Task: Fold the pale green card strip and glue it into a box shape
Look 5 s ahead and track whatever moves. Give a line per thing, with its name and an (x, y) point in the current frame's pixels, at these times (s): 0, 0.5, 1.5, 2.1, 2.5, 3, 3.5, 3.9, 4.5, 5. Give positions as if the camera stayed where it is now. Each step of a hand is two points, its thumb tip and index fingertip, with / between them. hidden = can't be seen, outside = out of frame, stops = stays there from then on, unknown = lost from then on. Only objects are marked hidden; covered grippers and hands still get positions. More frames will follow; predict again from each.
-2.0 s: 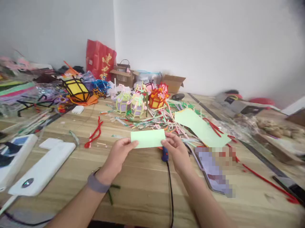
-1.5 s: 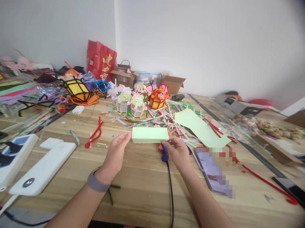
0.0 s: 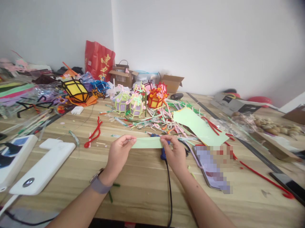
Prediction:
pale green folded card strip: (148, 142) (148, 141) (148, 134) (148, 135) (148, 135) (148, 135) (148, 135) (148, 137) (149, 142) (150, 143)
left hand: (137, 138)/(136, 139) (135, 136)/(132, 130) (135, 140)/(135, 137) (135, 141)/(135, 136) (135, 140)/(135, 137) (135, 140)/(136, 137) (135, 141)/(136, 140) (135, 140)/(136, 142) (136, 141)/(137, 142) (139, 143)/(139, 145)
right hand: (162, 139)/(160, 139) (164, 136)/(165, 132) (158, 141)/(156, 139) (160, 141)/(158, 137) (160, 141)/(158, 138) (160, 141)/(159, 137) (161, 140)/(159, 140) (162, 140)/(159, 140) (163, 138)/(162, 140) (158, 142)/(156, 136)

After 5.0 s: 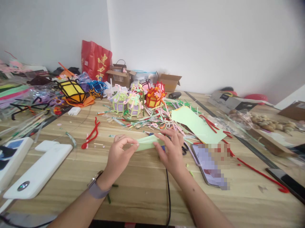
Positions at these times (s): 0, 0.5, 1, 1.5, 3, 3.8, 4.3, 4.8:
pale green folded card strip: (148, 142) (147, 144) (147, 148) (147, 147) (148, 137) (144, 140) (148, 138) (146, 135)
left hand: (136, 143)/(137, 145) (137, 144)/(137, 146) (135, 142)/(134, 142) (129, 132)/(133, 135) (132, 137)/(132, 138) (130, 134)/(129, 136) (136, 140)/(134, 140) (130, 137)/(128, 134)
right hand: (156, 141)/(153, 136) (156, 141)/(153, 143) (159, 137)/(158, 134) (161, 135)/(161, 141) (162, 136)/(160, 132) (158, 138)/(159, 126) (162, 136)/(160, 134) (159, 139)/(158, 135)

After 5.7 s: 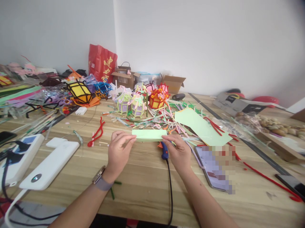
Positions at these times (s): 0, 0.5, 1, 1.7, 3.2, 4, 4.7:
pale green folded card strip: (150, 136) (150, 137) (150, 143) (147, 143) (156, 140) (148, 132) (151, 132)
left hand: (134, 138)/(136, 138) (135, 138)/(137, 139) (141, 147)/(144, 148) (137, 141)/(137, 143) (147, 148)/(140, 141) (134, 134)/(133, 139) (137, 135)/(136, 140)
right hand: (165, 139)/(161, 138) (165, 138)/(163, 138) (150, 147)/(146, 145) (154, 143)/(153, 138) (163, 144)/(156, 143) (163, 136)/(165, 136) (162, 136)/(163, 141)

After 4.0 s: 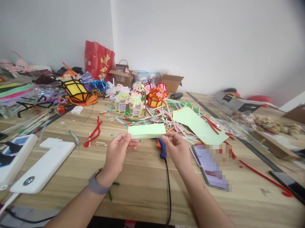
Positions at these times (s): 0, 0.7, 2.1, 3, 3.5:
pale green folded card strip: (147, 131) (149, 132) (151, 133) (156, 135) (151, 134)
left hand: (132, 133)/(131, 138) (135, 135)/(135, 140) (139, 140)/(130, 140) (144, 143)/(133, 146) (138, 139)/(127, 143)
right hand: (162, 136)/(163, 135) (161, 135)/(161, 140) (162, 137)/(169, 137) (154, 141)/(156, 149) (167, 134)/(169, 141)

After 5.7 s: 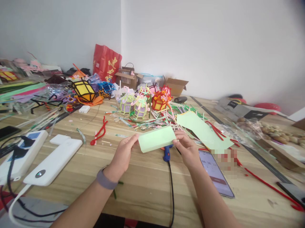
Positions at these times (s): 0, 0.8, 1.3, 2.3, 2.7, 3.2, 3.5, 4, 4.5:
left hand: (138, 134)/(143, 139) (148, 142)/(145, 150) (145, 140)/(145, 145) (140, 134)/(144, 138) (145, 141)/(143, 144) (144, 140)/(142, 145) (146, 142)/(144, 146) (146, 142)/(147, 144) (144, 141)/(139, 130)
right hand: (173, 140)/(173, 140) (176, 135)/(176, 139) (175, 135)/(174, 139) (166, 141)/(164, 135) (168, 139)/(166, 136) (168, 139)/(166, 136) (170, 137)/(170, 133) (171, 137)/(172, 137) (172, 138)/(171, 137)

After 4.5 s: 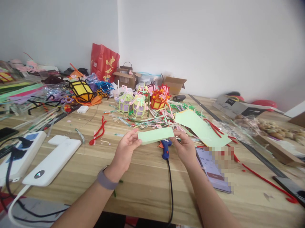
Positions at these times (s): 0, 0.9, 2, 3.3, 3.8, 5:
pale green folded card strip: (156, 136) (162, 141) (154, 135) (153, 135) (153, 136) (151, 133)
left hand: (143, 140)/(138, 129) (142, 144)/(143, 134) (138, 142)/(138, 132) (140, 138)/(137, 131) (140, 137)/(138, 130) (140, 137)/(136, 127)
right hand: (170, 136)/(170, 136) (184, 152)/(172, 127) (181, 148)/(171, 131) (170, 138)/(170, 130) (170, 138)/(168, 133) (167, 139)/(164, 135)

